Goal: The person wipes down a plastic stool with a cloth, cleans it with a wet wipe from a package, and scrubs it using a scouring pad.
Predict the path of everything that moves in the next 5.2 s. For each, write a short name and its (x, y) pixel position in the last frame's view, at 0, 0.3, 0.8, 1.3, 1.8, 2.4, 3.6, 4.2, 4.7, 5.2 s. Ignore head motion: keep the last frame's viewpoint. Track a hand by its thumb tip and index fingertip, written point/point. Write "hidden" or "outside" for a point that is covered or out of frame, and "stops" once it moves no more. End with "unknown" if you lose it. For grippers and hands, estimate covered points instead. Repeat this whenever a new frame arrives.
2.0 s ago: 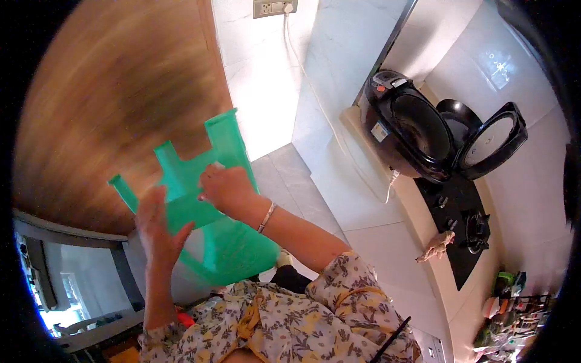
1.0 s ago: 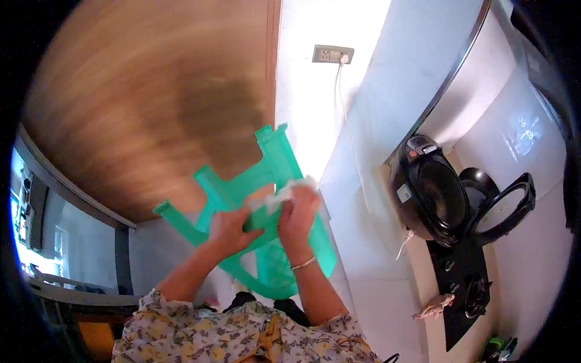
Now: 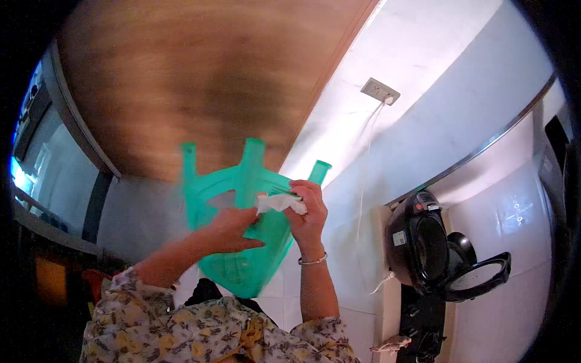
green plastic stool: (245, 222) (254, 220) (277, 216) (272, 208) (282, 217) (270, 221) (241, 214) (237, 216) (233, 212) (226, 221)
white wet wipe: (282, 203) (293, 213) (289, 205) (319, 221) (344, 221) hidden (314, 214) (304, 225) (328, 183) (303, 196)
left hand: (259, 244)/(256, 217) (285, 235)/(265, 207) (284, 250)/(268, 227) (274, 245)/(265, 221) (255, 228)/(249, 198) (176, 155)/(188, 161) (285, 252)/(278, 244) (262, 277)/(265, 265) (241, 289)/(262, 271) (179, 233)/(180, 209)
right hand: (283, 204)/(295, 190) (294, 209)/(299, 196) (299, 205)/(292, 196) (316, 219)/(310, 226) (354, 216)/(345, 217) (366, 223)/(359, 227) (320, 204)/(328, 198) (320, 203)/(318, 199) (331, 176)/(327, 179) (307, 191)/(312, 192)

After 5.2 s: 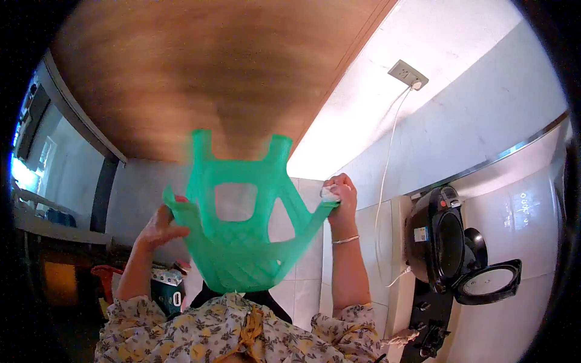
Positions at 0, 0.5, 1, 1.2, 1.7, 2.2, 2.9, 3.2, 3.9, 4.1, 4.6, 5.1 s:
green plastic stool: (243, 222) (236, 197) (244, 215) (238, 224) (237, 221) (243, 210) (247, 210) (252, 214) (277, 217) (278, 215) (255, 220) (248, 218)
white wet wipe: (330, 192) (294, 218) (303, 234) (328, 220) (304, 236) (334, 210) (301, 225) (314, 215) (369, 175) (361, 180) (324, 214) (299, 229)
left hand: (190, 237)/(190, 209) (276, 255)/(279, 216) (296, 255)/(292, 240) (288, 263)/(283, 249) (281, 266)/(289, 240) (280, 270)/(296, 241) (281, 267)/(284, 246) (278, 277)/(293, 251) (264, 301)/(288, 279) (263, 306)/(287, 281) (267, 275)/(280, 244) (278, 195)/(277, 166)
right hand: (334, 187)/(339, 188) (299, 210)/(309, 213) (298, 217)/(302, 215) (322, 205)/(327, 213) (309, 214)/(311, 215) (341, 197)/(331, 195) (290, 233)/(299, 233) (318, 208)/(317, 214) (379, 165)/(378, 167) (364, 171)/(365, 172) (333, 209)/(329, 210) (296, 226)/(292, 224)

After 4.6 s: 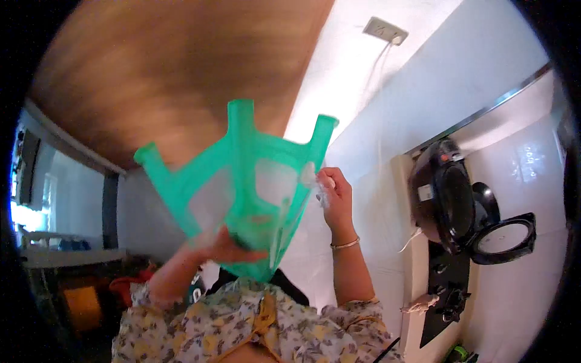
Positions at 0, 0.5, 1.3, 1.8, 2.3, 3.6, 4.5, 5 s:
green plastic stool: (241, 200) (232, 199) (228, 183) (210, 187) (211, 184) (244, 182) stops
white wet wipe: (314, 183) (292, 203) (285, 205) (285, 140) (282, 95) (277, 202) (292, 182) (305, 161)
left hand: (261, 255)/(269, 220) (255, 170)/(252, 141) (202, 163)/(227, 158) (186, 152)/(214, 129) (190, 152)/(220, 131) (184, 164)/(204, 152) (178, 173)/(204, 161) (178, 173)/(205, 162)
right hand: (322, 176)/(318, 178) (287, 200)/(285, 199) (290, 179)/(272, 175) (258, 156)/(268, 123) (258, 137)/(254, 105) (264, 216)/(264, 195) (286, 190)/(290, 171) (301, 161)/(304, 154)

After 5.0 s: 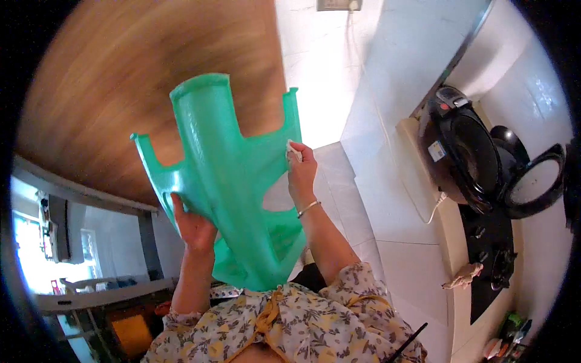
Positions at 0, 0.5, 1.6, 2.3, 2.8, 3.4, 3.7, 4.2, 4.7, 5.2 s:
green plastic stool: (231, 186) (207, 192) (204, 209) (230, 214) (219, 213) (221, 214) (220, 217) (220, 210) (212, 201) (204, 172)
white wet wipe: (293, 152) (258, 236) (240, 195) (178, 202) (213, 183) (196, 153) (217, 86) (177, 132) (260, 193) (265, 240)
left hand: (173, 195)/(192, 179) (166, 173)/(180, 159) (251, 205)/(249, 180) (287, 202)/(286, 194) (273, 216)/(269, 198) (286, 217)/(280, 195) (284, 224)/(275, 193) (272, 217)/(262, 194) (239, 205)/(237, 188) (195, 148)/(197, 136)
right hand: (289, 154)/(291, 146) (253, 234)/(250, 227) (252, 200)/(232, 196) (187, 197)/(174, 200) (226, 186)/(207, 183) (211, 151)/(195, 147) (227, 89)/(211, 82) (189, 141)/(177, 136) (265, 206)/(257, 198) (269, 235)/(267, 228)

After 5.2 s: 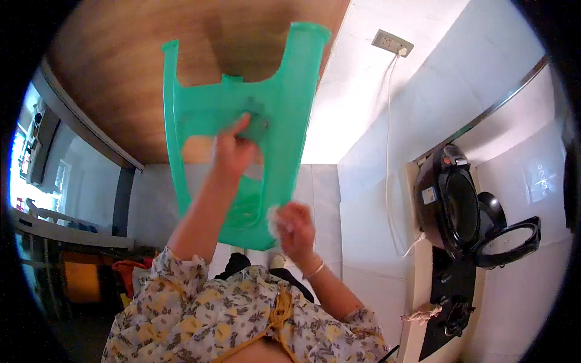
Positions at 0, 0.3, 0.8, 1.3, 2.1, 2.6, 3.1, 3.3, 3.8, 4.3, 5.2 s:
green plastic stool: (241, 141) (247, 150) (273, 170) (305, 173) (308, 171) (302, 175) (290, 173) (288, 175) (300, 172) (297, 169) (287, 167)
white wet wipe: (276, 221) (302, 186) (323, 165) (285, 180) (305, 218) (304, 228) (363, 175) (368, 155) (339, 153) (348, 180) (336, 159)
left hand: (243, 116)/(248, 106) (248, 108)/(252, 102) (278, 195)/(270, 212) (279, 181)/(275, 188) (252, 183)/(254, 196) (230, 185)/(234, 200) (193, 184)/(200, 193) (188, 187)/(197, 191) (221, 197)/(216, 213) (223, 203)/(212, 218) (231, 204)/(218, 214)
right hand: (281, 217)/(282, 210) (305, 174)/(301, 172) (324, 152)/(316, 149) (295, 188)/(298, 175) (315, 219)/(320, 208) (316, 232)/(319, 224) (367, 178)/(371, 172) (368, 156)/(373, 150) (347, 148)/(348, 143) (355, 175)/(356, 173) (342, 147)/(345, 144)

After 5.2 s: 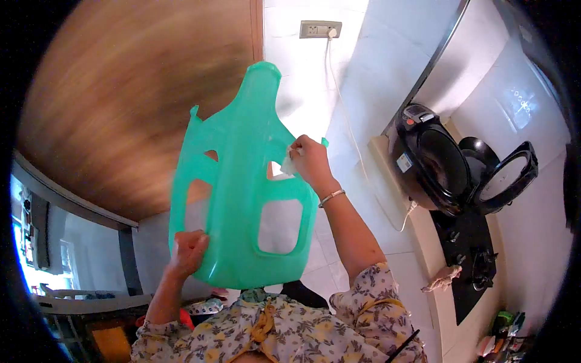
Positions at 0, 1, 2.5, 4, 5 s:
green plastic stool: (243, 186) (260, 197) (274, 214) (342, 308) outside
white wet wipe: (290, 162) (320, 188) (295, 220) (346, 308) hidden
left hand: (204, 236)/(197, 249) (203, 231)/(200, 247) (228, 190)/(241, 189) (339, 265)/(344, 272) outside
right hand: (291, 149)/(293, 145) (324, 181)/(325, 178) (294, 228)/(295, 222) (349, 312)/(352, 313) outside

